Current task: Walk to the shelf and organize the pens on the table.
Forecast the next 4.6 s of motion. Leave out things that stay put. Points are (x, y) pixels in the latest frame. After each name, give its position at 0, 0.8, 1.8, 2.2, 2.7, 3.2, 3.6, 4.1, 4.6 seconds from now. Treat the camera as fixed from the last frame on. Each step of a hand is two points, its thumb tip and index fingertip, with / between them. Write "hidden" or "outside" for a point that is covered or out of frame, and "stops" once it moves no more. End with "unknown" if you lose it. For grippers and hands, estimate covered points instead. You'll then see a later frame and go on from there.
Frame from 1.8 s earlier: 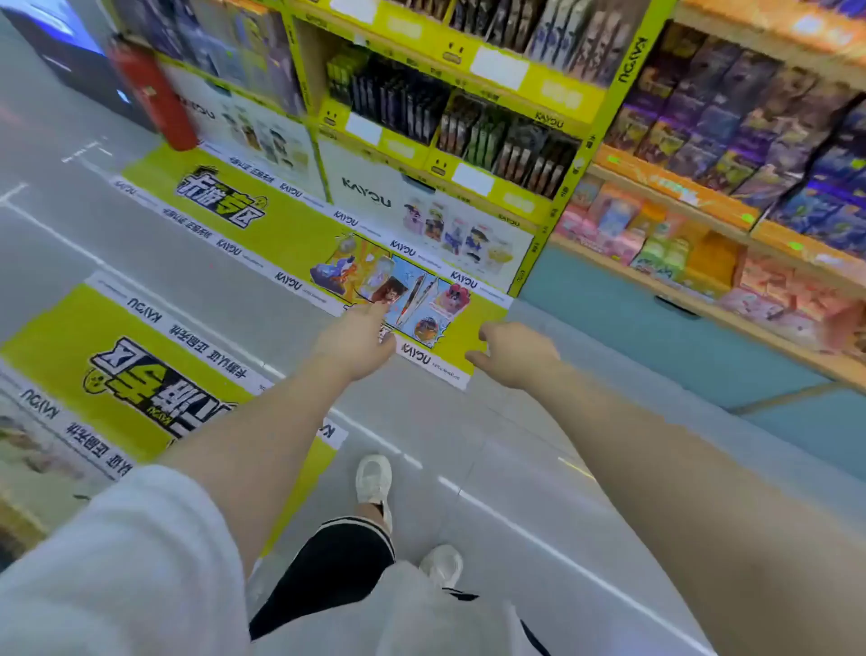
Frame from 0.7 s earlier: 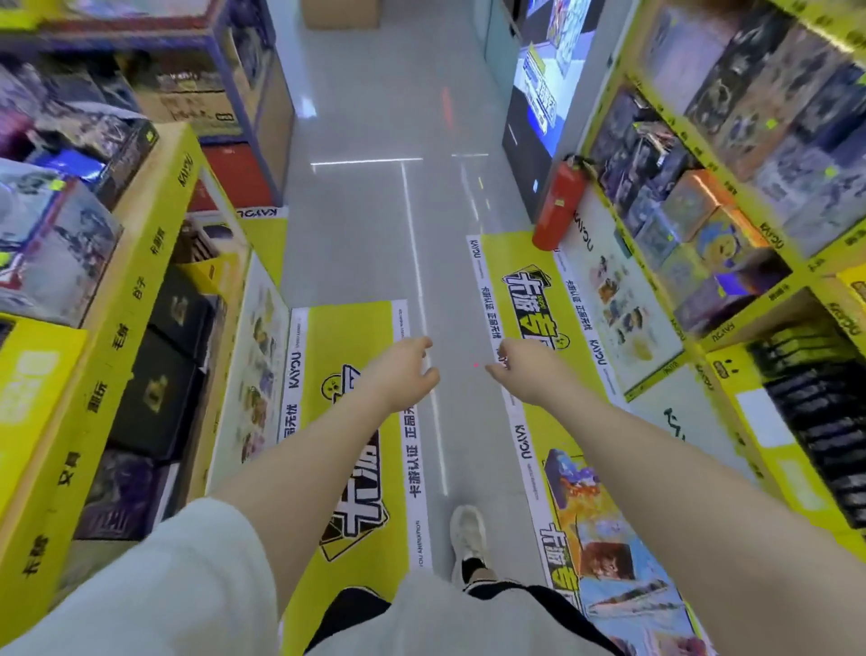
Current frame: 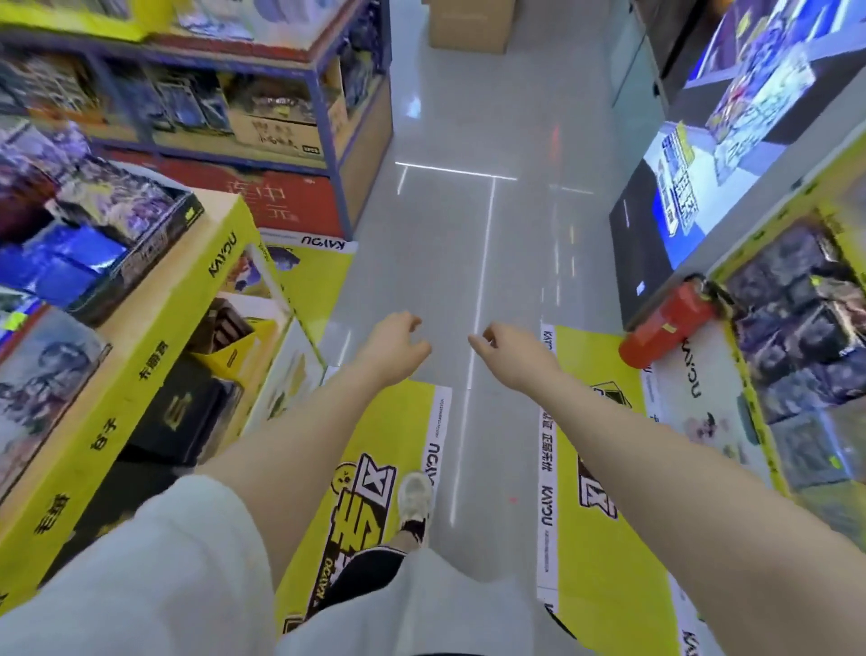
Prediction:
left hand: (424, 341)/(415, 318) (356, 142)/(348, 143) (86, 88)/(74, 95) outside outside outside outside outside outside
right hand: (473, 335)/(486, 351) (386, 114)/(404, 118) (112, 72)/(129, 75) (2, 51)/(21, 51) outside outside outside outside outside

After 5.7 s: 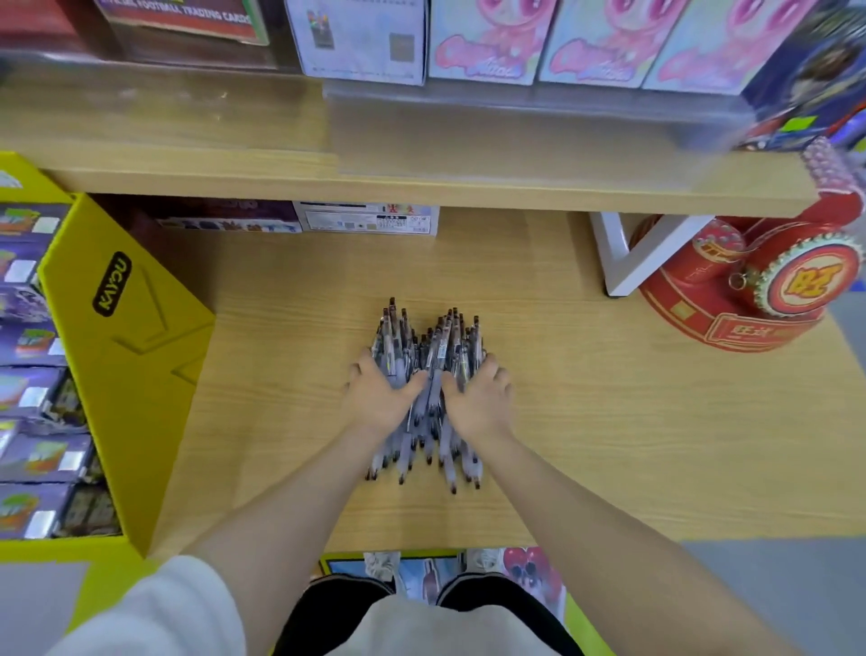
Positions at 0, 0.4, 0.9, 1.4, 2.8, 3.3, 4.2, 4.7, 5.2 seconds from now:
pile of pens: (426, 392) (429, 396) (423, 410) (426, 408) (421, 398) (432, 400) (425, 398) stops
left hand: (425, 369)/(363, 344) (394, 384)/(342, 350) (366, 488)/(303, 460) (356, 506)/(316, 425) (406, 478)/(404, 383) (425, 494)/(422, 389) (408, 499)/(409, 396) (354, 384)/(313, 346) (398, 380)/(343, 366)
right hand: (446, 370)/(492, 350) (458, 347)/(493, 310) (378, 318)/(386, 302) (368, 322)/(369, 309) (426, 319)/(443, 319) (439, 328)/(448, 325) (407, 324)/(404, 313) (517, 334)/(537, 324) (473, 356)/(498, 347)

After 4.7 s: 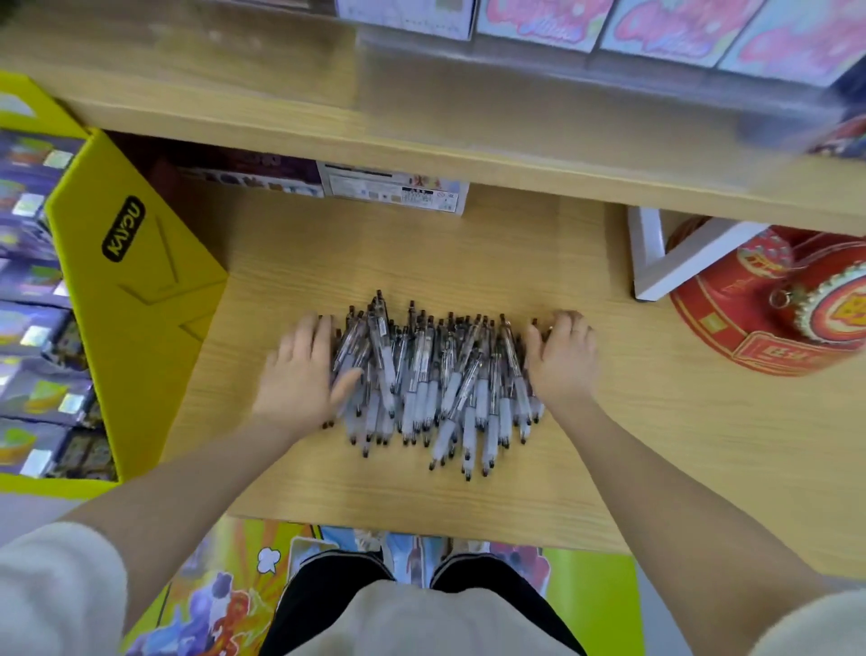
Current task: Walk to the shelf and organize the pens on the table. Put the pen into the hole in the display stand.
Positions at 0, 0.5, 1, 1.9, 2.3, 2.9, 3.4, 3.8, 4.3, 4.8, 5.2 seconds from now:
pile of pens: (430, 381) (424, 380) (435, 380) (436, 384) (436, 390) (453, 371) stops
bunch of pens: hidden hidden hidden (370, 356) (344, 341) (461, 323) (696, 381) (731, 370) (733, 333) (698, 335) (684, 333)
black and white pen: hidden hidden hidden hidden hidden hidden (719, 376) (823, 361) outside (826, 212) (764, 202)
left hand: (360, 359)/(322, 315) (405, 360)/(350, 339) (421, 358)/(359, 328) (399, 367)/(362, 353) (355, 364)/(334, 358) (461, 354)/(455, 284) (700, 414)/(693, 381) (734, 402)/(725, 367) (730, 363)/(721, 324) (703, 358)/(683, 325) (694, 352)/(673, 315)
right hand: (533, 327)/(555, 319) (485, 345)/(512, 338) (486, 344)/(502, 328) (498, 342)/(495, 343) (503, 350)/(497, 355) (570, 346)/(553, 346) (793, 378)/(794, 386) outside outside (860, 203)/(860, 209) (797, 192)/(785, 194)

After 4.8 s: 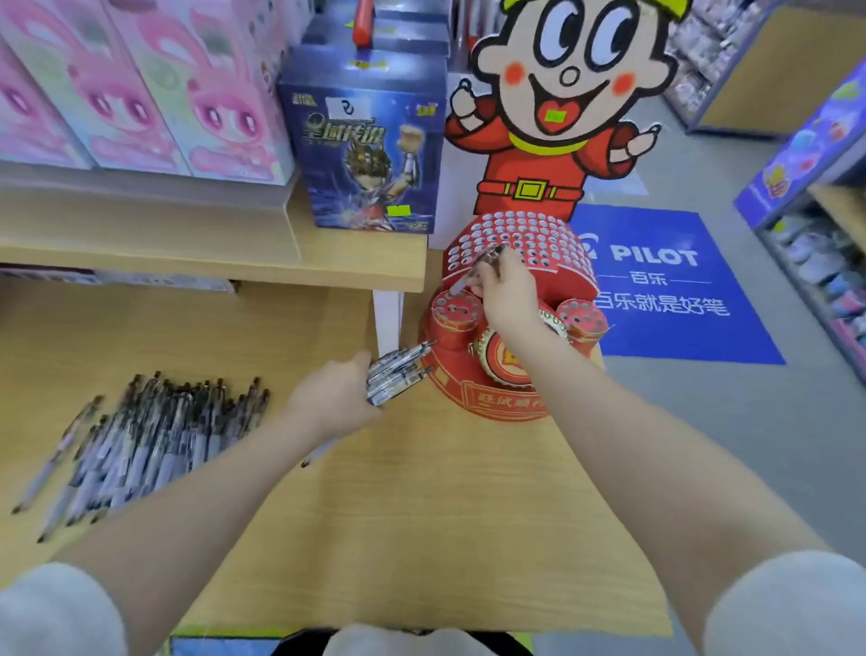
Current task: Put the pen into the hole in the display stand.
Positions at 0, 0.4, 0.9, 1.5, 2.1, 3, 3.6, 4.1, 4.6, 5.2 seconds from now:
bunch of pens: (376, 387) (370, 386) (375, 386) (381, 386) (382, 387) (364, 377) (370, 375) (381, 371) (381, 369) (371, 367)
black and white pen: (475, 273) (454, 268) stops
black and white pen: hidden hidden hidden (411, 358) (456, 315) (460, 272) stops
black and white pen: hidden hidden hidden hidden hidden hidden hidden (424, 361) (481, 291) (479, 271)
left hand: (378, 408)/(364, 379) (376, 403)/(363, 370) (379, 406)/(367, 376) (377, 409)/(368, 382) (381, 408)/(374, 381) (369, 393)/(358, 368) (370, 394)/(361, 372) (387, 394)/(372, 369) (384, 384)/(371, 361) (382, 380)/(366, 358)
right hand: (484, 265)/(478, 270) (458, 259)/(458, 260) (460, 272)/(461, 271) (441, 337)/(439, 340) (470, 295)/(467, 300) (464, 265)/(474, 260) (431, 333)/(443, 362) (454, 328)/(453, 344) (479, 284)/(477, 290) (480, 265)/(487, 270)

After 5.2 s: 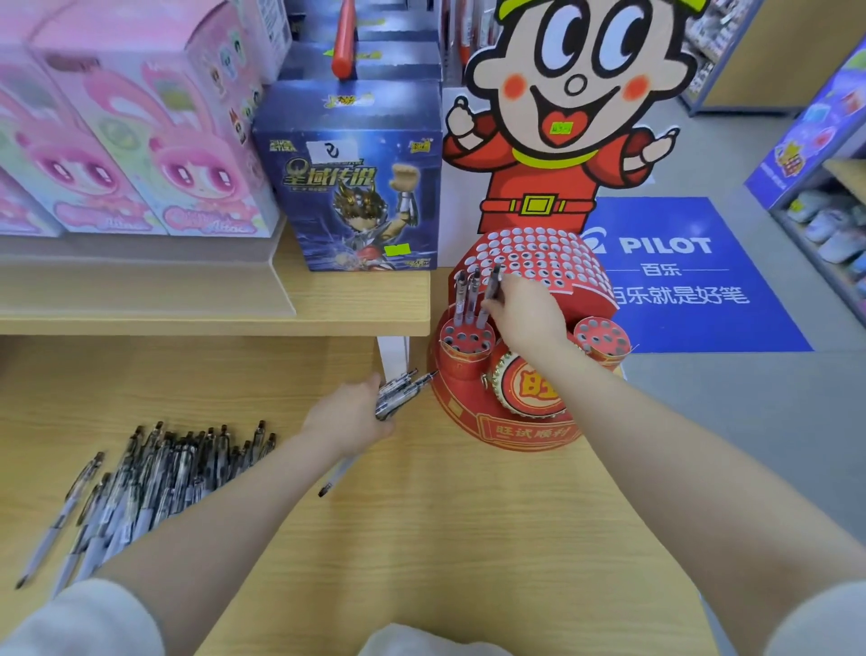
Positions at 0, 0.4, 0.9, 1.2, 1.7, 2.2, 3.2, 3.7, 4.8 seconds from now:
bunch of pens: (380, 407) (380, 412) (387, 418) (384, 430) (368, 415) (364, 410) (380, 414) (370, 414) (365, 412)
black and white pen: hidden hidden (406, 409) (420, 415) (480, 312) (459, 307) hidden hidden hidden
black and white pen: hidden hidden hidden hidden hidden hidden (407, 395) (499, 297) (452, 306)
left hand: (393, 420)/(374, 398) (399, 429)/(372, 407) (408, 435)/(388, 411) (405, 446)/(386, 422) (392, 429)/(367, 411) (387, 423)/(366, 402) (401, 424)/(382, 397) (390, 423)/(371, 400) (383, 420)/(363, 404)
right hand: (489, 291)/(497, 295) (488, 301)/(496, 301) (444, 395)/(441, 380) (453, 395)/(451, 399) (509, 295)/(497, 295) (472, 296)/(475, 296) (438, 374)/(436, 379) (521, 280)/(519, 277) (436, 332)/(442, 334)

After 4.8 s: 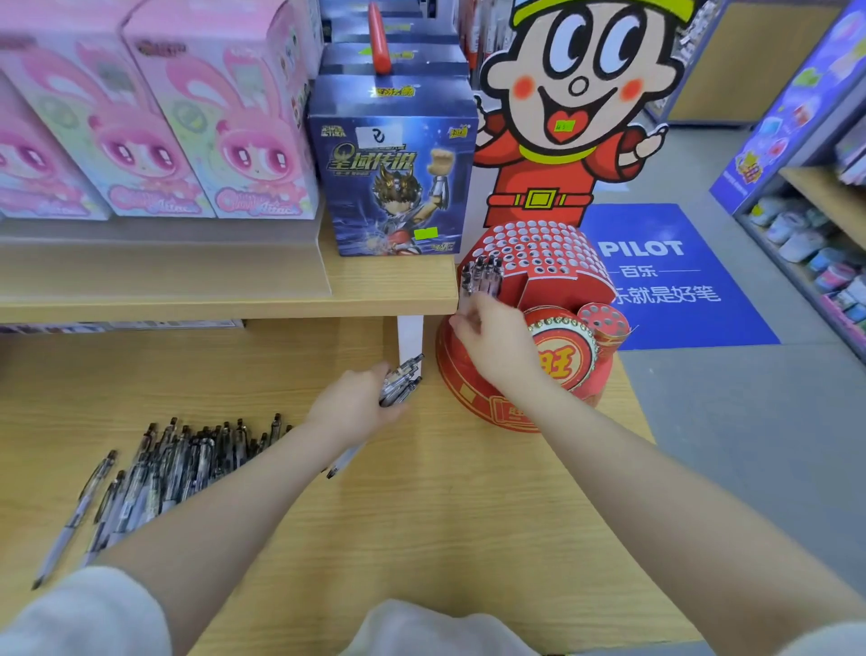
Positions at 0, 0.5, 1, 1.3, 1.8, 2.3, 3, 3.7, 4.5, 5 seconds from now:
bunch of pens: (386, 396) (393, 395) (388, 394) (381, 398) (379, 396) (386, 397) (399, 394) (404, 383) (404, 384) (415, 380)
black and white pen: hidden (425, 359) (503, 291) (481, 288) (479, 292) (479, 292) hidden hidden hidden hidden
black and white pen: hidden hidden hidden hidden hidden hidden (412, 380) (504, 298) (493, 294) hidden
left hand: (404, 403)/(383, 389) (410, 399)/(392, 389) (410, 389)/(392, 383) (405, 403)/(384, 394) (403, 402)/(380, 391) (411, 403)/(385, 398) (430, 401)/(412, 391) (425, 383)/(403, 386) (409, 386)/(400, 392) (444, 399)/(406, 392)
right hand: (455, 315)/(460, 317) (452, 340)/(453, 349) (518, 267)/(520, 261) (485, 260)/(488, 257) (483, 272)/(490, 275) (495, 291)/(491, 286) (437, 369)/(424, 365) (511, 281)/(512, 277) (449, 342)/(468, 362) (500, 329)/(496, 333)

